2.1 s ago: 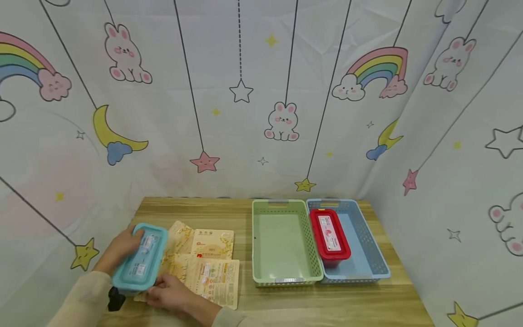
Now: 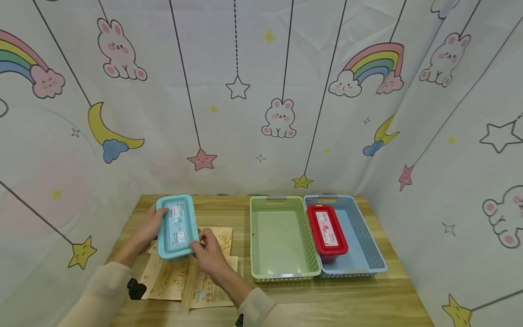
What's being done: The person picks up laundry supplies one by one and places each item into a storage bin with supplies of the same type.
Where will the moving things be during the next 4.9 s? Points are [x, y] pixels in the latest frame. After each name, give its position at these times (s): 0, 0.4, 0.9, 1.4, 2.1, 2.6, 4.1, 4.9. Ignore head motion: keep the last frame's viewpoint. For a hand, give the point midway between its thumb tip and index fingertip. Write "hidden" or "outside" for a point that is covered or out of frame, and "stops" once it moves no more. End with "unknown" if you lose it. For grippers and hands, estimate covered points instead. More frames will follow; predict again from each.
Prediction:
light blue laundry pod box: [177, 226] [182, 224] [190, 219] [198, 215] [218, 214] [226, 212] [248, 201] [261, 200]
left hand: [164, 203] [168, 199] [175, 194] [181, 190] [201, 191] [211, 189] [231, 189] [243, 188]
right hand: [193, 241] [195, 233] [202, 225] [211, 219] [227, 212] [235, 209] [257, 201] [269, 200]

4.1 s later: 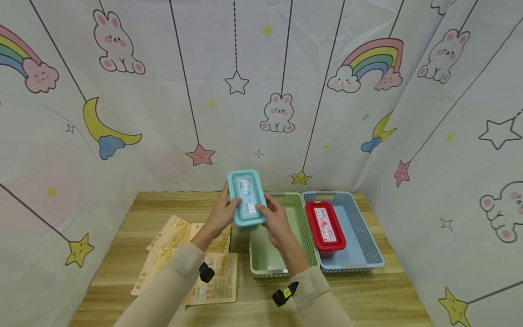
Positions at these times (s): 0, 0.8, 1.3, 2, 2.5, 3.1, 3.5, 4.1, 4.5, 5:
light blue laundry pod box: [247, 198] [260, 197] [270, 195] [283, 192] [295, 195] [305, 195] [310, 198] [324, 200] [332, 202] [340, 203]
left hand: [230, 186] [242, 185] [251, 183] [266, 181] [278, 183] [288, 184] [294, 187] [305, 190] [315, 196] [324, 197]
right hand: [255, 197] [268, 196] [277, 195] [291, 192] [301, 193] [312, 194] [318, 195] [330, 197] [341, 199] [349, 200]

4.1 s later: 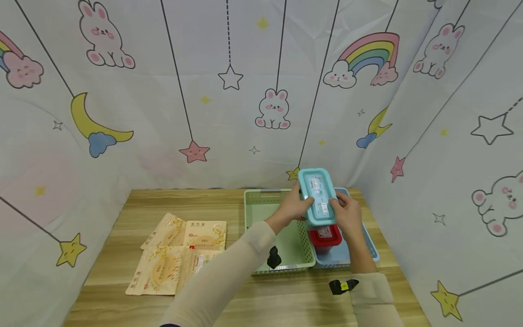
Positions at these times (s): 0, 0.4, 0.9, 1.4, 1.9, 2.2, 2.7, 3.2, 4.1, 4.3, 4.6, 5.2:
light blue laundry pod box: [320, 197] [328, 199] [336, 200] [343, 202] [351, 205] [353, 206] [354, 208] [353, 211] [350, 216] stops
left hand: [301, 187] [311, 193] [320, 194] [325, 198] [335, 206] [338, 207] [340, 209] [339, 210] [340, 217] stops
right hand: [326, 194] [337, 196] [345, 197] [351, 198] [360, 202] [362, 202] [363, 205] [362, 208] [358, 215] [357, 216] stops

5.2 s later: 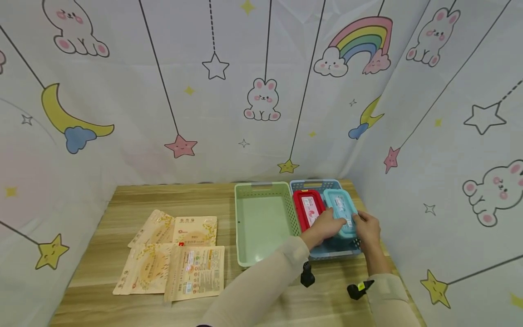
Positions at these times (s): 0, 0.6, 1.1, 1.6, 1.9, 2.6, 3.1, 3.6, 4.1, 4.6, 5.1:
right hand: [350, 212] [350, 212] [348, 212] [346, 212] [346, 212] [345, 214] [343, 214] [339, 208] [328, 197] [314, 194] [305, 195]

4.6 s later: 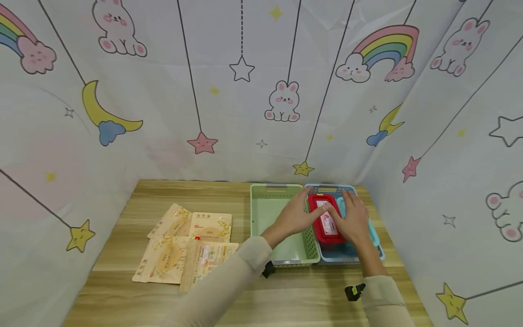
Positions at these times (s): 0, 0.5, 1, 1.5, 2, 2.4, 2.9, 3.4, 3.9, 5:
left hand: [314, 195] [300, 197] [287, 197] [271, 199] [259, 200] [247, 204] [236, 210] [221, 215] [204, 218] [191, 248]
right hand: [329, 198] [321, 198] [313, 200] [305, 201] [293, 202] [284, 203] [273, 205] [259, 206] [244, 209] [215, 230]

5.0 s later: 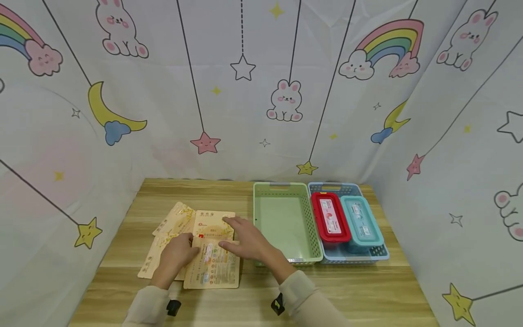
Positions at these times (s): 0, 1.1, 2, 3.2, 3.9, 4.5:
beige printed pouch: [212, 263] [221, 258] [226, 254] [224, 241] [225, 231] [228, 230]
left hand: [194, 246] [214, 234] [212, 246] [206, 228] [202, 226] [206, 222]
right hand: [217, 228] [216, 229] [230, 231] [237, 225] [241, 219] [243, 215]

